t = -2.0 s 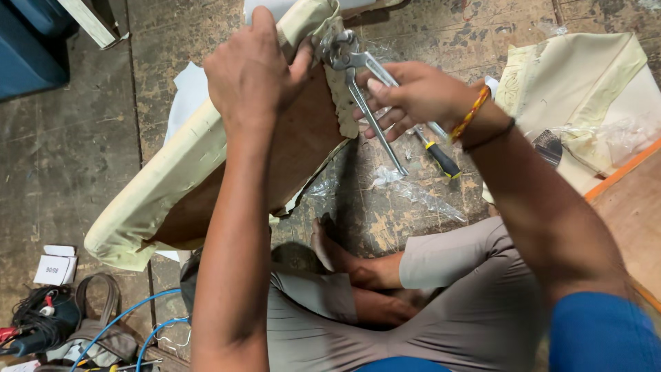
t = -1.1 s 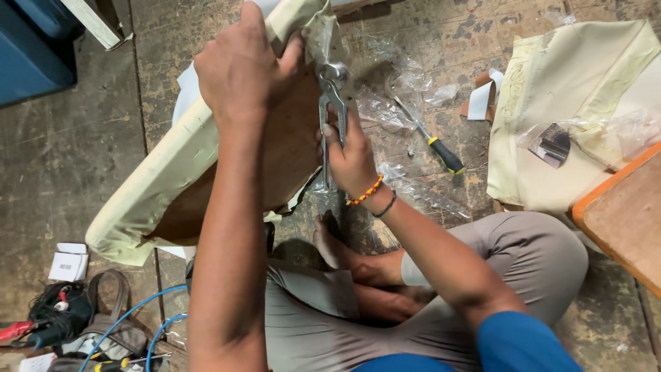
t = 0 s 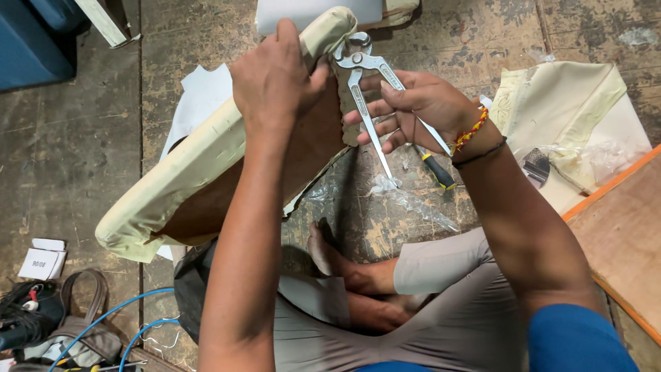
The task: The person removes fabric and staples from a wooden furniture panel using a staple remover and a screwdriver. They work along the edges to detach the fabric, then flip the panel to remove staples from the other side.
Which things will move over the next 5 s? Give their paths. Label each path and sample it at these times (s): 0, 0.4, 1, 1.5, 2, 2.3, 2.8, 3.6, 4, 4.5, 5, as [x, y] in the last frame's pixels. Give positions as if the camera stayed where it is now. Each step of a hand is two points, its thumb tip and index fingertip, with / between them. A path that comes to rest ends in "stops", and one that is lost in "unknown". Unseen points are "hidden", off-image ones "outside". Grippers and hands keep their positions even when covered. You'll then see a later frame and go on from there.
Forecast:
wooden panel covered in cream fabric: [227, 157] [265, 177] [335, 190] [346, 144] [371, 143] [381, 136] [395, 128] [334, 115] [386, 126] [336, 135] [330, 126]
silver metal pincers: [376, 91] [444, 101] [459, 176] [398, 186] [427, 199] [425, 193] [435, 165] [433, 92] [426, 165] [431, 187] [440, 202]
left hand: [323, 65]/[287, 48] [380, 70]/[340, 53] [460, 50]/[410, 56] [394, 47]/[381, 10] [421, 62]/[391, 39] [426, 47]/[388, 40] [437, 40]/[403, 33] [417, 33]/[387, 28] [425, 37]/[393, 29] [420, 41]/[392, 48] [418, 43]/[389, 42]
right hand: [385, 87]/[359, 85] [459, 98]/[425, 92] [453, 177]/[449, 158] [400, 205]/[398, 180] [426, 201]/[417, 179] [417, 188]/[412, 174] [433, 171]/[420, 151] [434, 91]/[424, 86] [418, 153]/[415, 137] [426, 199]/[425, 184] [460, 235]/[467, 232]

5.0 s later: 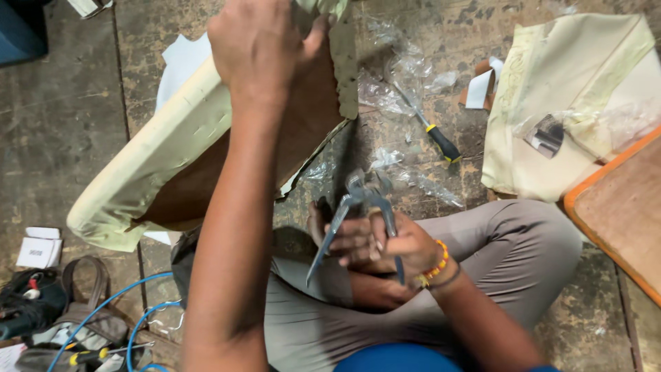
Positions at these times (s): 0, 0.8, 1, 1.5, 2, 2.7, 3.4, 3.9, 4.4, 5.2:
wooden panel covered in cream fabric: [219, 129] [222, 125] [220, 121] [216, 124] [212, 127] [205, 129] [197, 137] [197, 143] [198, 146] [198, 163]
silver metal pincers: [357, 212] [383, 83] [384, 74] [336, 124] [359, 102] [347, 126] [301, 154] [347, 119] [320, 155] [311, 168]
left hand: [319, 20]/[279, 19] [323, 8]/[285, 9] [322, 7]/[283, 3] [313, 8]/[272, 8] [311, 13]/[271, 13] [299, 18]/[257, 21] [286, 23]/[241, 21] [289, 26]/[244, 21] [290, 30]/[250, 22] [289, 46]/[247, 40]
right hand: [379, 249]/[383, 247] [385, 97]/[377, 67] [382, 85]/[368, 61] [331, 136]/[331, 109] [353, 103]/[351, 95] [341, 129]/[337, 110] [292, 144]/[296, 129] [343, 129]/[338, 111] [306, 145]/[308, 125] [308, 158]/[313, 136]

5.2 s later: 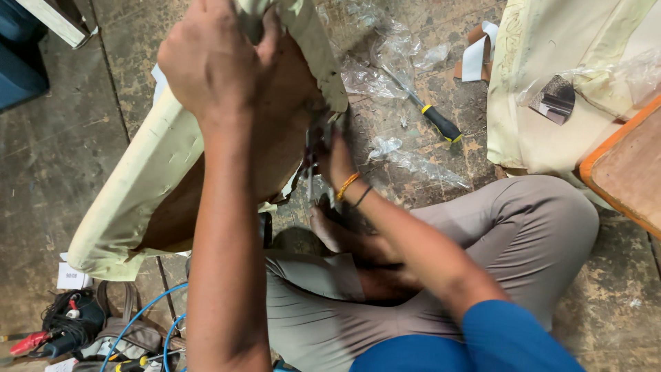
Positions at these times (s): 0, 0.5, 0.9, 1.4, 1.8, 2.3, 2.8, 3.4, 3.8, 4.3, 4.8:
wooden panel covered in cream fabric: [196, 150] [199, 151] [199, 151] [200, 153] [199, 153] [200, 158] [261, 143] [264, 148] [262, 154] [261, 159] [260, 161]
silver metal pincers: [318, 150] [343, 127] [336, 126] [346, 129] [347, 126] [349, 127] [338, 138] [356, 145] [337, 162] [365, 142] [344, 190]
left hand: [269, 15]/[225, 14] [274, 16]/[231, 26] [275, 14]/[232, 28] [275, 17]/[229, 18] [272, 23]/[226, 18] [269, 22]/[226, 34] [270, 23]/[232, 39] [275, 26]/[238, 59] [270, 34]/[232, 60] [271, 38]/[236, 60] [272, 40]/[229, 61]
right hand: [314, 141]/[315, 117] [339, 131]/[330, 104] [328, 114]/[331, 88] [337, 127]/[332, 103] [339, 123]/[337, 109] [342, 133]/[336, 111] [332, 123]/[338, 102] [348, 143]/[341, 127] [331, 145]/[329, 146] [353, 134]/[355, 130] [338, 183]/[341, 167]

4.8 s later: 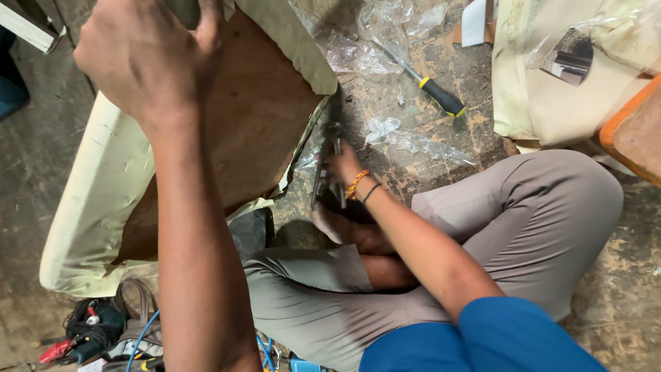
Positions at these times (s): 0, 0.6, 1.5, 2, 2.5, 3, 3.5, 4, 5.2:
wooden panel covered in cream fabric: [217, 134] [185, 145] [137, 196] [106, 204] [119, 205] [150, 166] [197, 121] [196, 125] [255, 96]
silver metal pincers: [328, 160] [365, 144] [410, 136] stops
black and yellow screwdriver: [423, 82] [423, 82] [423, 82] [437, 64] [448, 2] [314, 80] [325, 74] [318, 78] [284, 94]
left hand: outside/[158, 23] [114, 78]/[64, 54] outside outside [2, 90]/outside outside outside outside outside
right hand: [322, 153]/[323, 136] [365, 155]/[365, 150] [302, 111]/[308, 110] [422, 89]/[447, 54] [413, 20]/[430, 22] [314, 118]/[302, 97] [327, 104]/[322, 83] [333, 106]/[322, 79] [300, 107]/[283, 108]

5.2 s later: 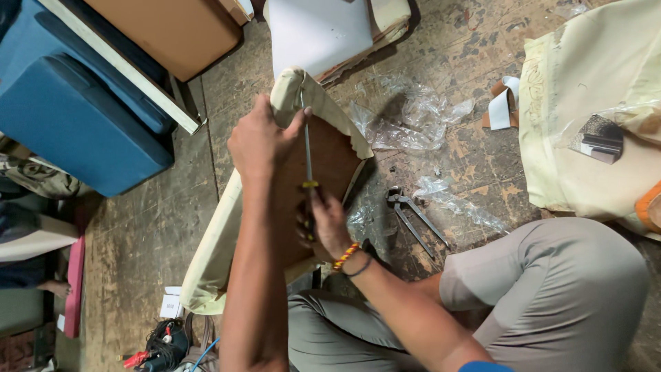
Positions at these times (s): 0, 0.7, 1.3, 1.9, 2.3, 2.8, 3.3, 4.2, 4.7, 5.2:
wooden panel covered in cream fabric: [281, 186] [289, 192] [283, 191] [287, 187] [290, 184] [288, 187] [249, 201] [254, 203] [297, 183] [254, 208]
black and yellow screwdriver: [310, 180] [342, 159] [329, 111] [336, 77] [336, 75] [334, 70] [324, 68] [337, 61] [446, 108] [458, 152]
left hand: [308, 112]/[270, 114] [307, 112]/[268, 113] [278, 90]/[276, 107] [297, 99]/[278, 111] [294, 95]/[277, 107] [294, 101]/[276, 109] [294, 104]/[275, 102] [298, 104]/[281, 100] [295, 105]/[274, 99] [291, 111]/[280, 110]
right hand: [311, 193]/[301, 193] [343, 158]/[351, 140] [303, 115]/[317, 108] [312, 77]/[321, 82] [310, 76]/[315, 80] [306, 76]/[315, 73] [307, 76]/[315, 71] [304, 70]/[309, 72] [426, 111]/[445, 97] [405, 213]/[425, 190]

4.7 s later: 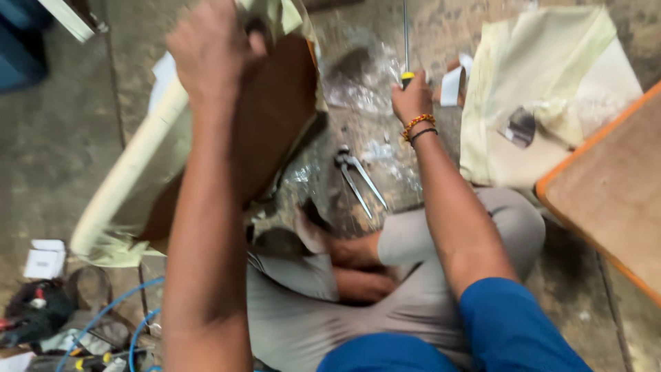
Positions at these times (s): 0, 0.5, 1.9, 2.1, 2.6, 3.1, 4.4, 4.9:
wooden panel covered in cream fabric: [246, 124] [187, 147] [193, 154] [191, 154] [187, 152] [182, 170] [213, 131] [212, 129]
silver metal pincers: [355, 176] [348, 182] [315, 70] [314, 60] [353, 136] [360, 175] [390, 162] [390, 162]
black and yellow screwdriver: [407, 74] [407, 123] stops
left hand: [255, 27]/[230, 12] [248, 34]/[234, 29] [280, 57]/[255, 29] [279, 52]/[254, 25] [274, 46]/[244, 11] [282, 75]/[252, 36] unknown
right hand: [387, 73]/[406, 64] [348, 175]/[369, 155] [370, 73]/[342, 62] [357, 80]/[338, 61] [360, 147]/[358, 122] [368, 166]/[373, 156] [339, 52]/[347, 63] [355, 45]/[351, 54]

